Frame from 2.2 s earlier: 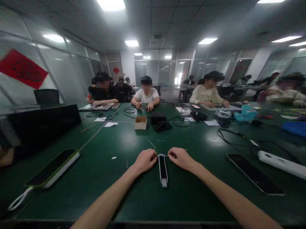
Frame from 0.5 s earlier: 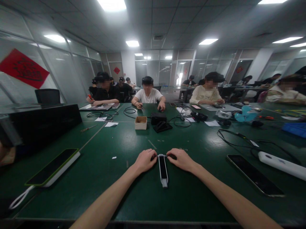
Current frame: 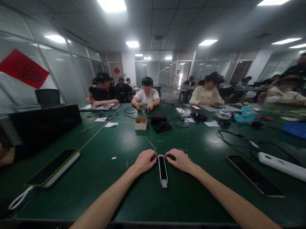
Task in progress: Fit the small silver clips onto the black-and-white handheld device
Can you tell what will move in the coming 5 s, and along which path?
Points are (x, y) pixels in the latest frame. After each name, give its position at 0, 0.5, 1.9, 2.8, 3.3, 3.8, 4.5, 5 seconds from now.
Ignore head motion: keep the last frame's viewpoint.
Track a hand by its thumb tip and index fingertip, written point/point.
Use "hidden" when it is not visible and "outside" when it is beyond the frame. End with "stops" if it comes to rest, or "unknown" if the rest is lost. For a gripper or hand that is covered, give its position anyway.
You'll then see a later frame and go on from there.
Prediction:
small silver clip: hidden hidden hidden hidden (181, 146) (167, 155) stops
right hand: (167, 158)/(165, 157) (166, 158)/(164, 157) (184, 151)/(182, 151) (184, 150)/(183, 152) (182, 146)/(181, 148) (168, 156)/(167, 157) stops

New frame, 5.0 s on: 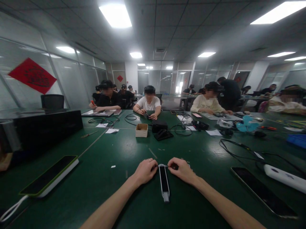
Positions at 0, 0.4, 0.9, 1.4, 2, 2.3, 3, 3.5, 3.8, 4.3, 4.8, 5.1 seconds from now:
right hand: (169, 168)/(168, 168) (168, 168)/(167, 166) (167, 168)/(166, 166) (167, 168)/(166, 166) (167, 169)/(165, 166) (167, 169)/(166, 166) (167, 169)/(166, 167) (168, 169)/(167, 167) (168, 168)/(166, 167) (168, 168)/(166, 167) (174, 164)/(172, 160) (190, 157)/(188, 157)

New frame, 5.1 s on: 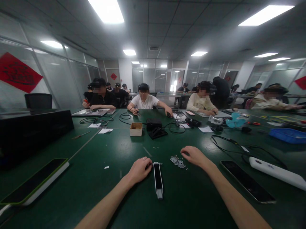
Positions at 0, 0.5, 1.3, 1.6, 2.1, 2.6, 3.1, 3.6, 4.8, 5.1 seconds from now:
small silver clip: hidden hidden hidden hidden (171, 159) (161, 162) stops
right hand: (182, 154)/(181, 154) (183, 159)/(182, 160) (184, 159)/(183, 159) (185, 157)/(183, 158) (173, 156)/(172, 158) (164, 162)/(162, 162) (164, 163)/(161, 162) (162, 166)/(160, 162) stops

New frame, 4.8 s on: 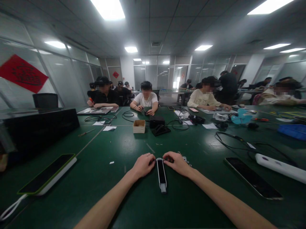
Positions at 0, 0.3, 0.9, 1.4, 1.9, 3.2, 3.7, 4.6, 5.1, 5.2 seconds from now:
right hand: (164, 162)/(163, 159) (164, 162)/(163, 159) (166, 161)/(164, 157) (182, 151)/(178, 151) (180, 149)/(179, 151) (166, 161)/(163, 160) (171, 155)/(167, 152) (181, 152)/(180, 154) (182, 151)/(180, 152) (183, 151)/(181, 151)

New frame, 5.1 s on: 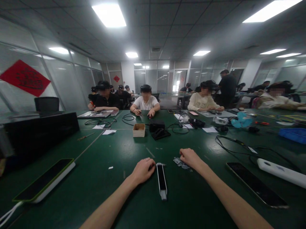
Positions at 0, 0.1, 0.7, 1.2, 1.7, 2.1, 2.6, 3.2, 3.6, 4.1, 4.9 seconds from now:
bunch of small clear plastic packets: (181, 163) (181, 163) (181, 163) (181, 163) (181, 163) (181, 163) (181, 163) (177, 162) (186, 150) (188, 158) (189, 159)
right hand: (183, 156)/(181, 156) (184, 155)/(182, 155) (160, 165)/(161, 164) (163, 162)/(165, 162) (167, 166)/(166, 167) (166, 166)/(165, 167) (184, 156)/(185, 156) (177, 160)/(178, 162) (186, 148)/(186, 150) (189, 154)/(189, 156) (192, 171)/(194, 171)

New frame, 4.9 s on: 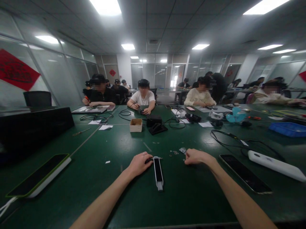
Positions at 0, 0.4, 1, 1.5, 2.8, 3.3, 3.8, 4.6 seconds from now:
small silver clip: (184, 160) (173, 159) (158, 159) (157, 157) (160, 158) hidden hidden hidden
left hand: (152, 161)/(153, 159) (149, 159)/(152, 152) (157, 161)/(157, 160) (153, 160)/(155, 158) (151, 161)/(152, 160) (151, 160)/(152, 159) (150, 160)/(152, 158) (149, 160)/(150, 160)
right hand: (187, 163)/(189, 163) (175, 162)/(176, 163) (158, 161)/(157, 160) (160, 157)/(160, 156) (163, 159)/(161, 159) (180, 150)/(180, 151) (178, 153)/(179, 155) (176, 151)/(178, 153)

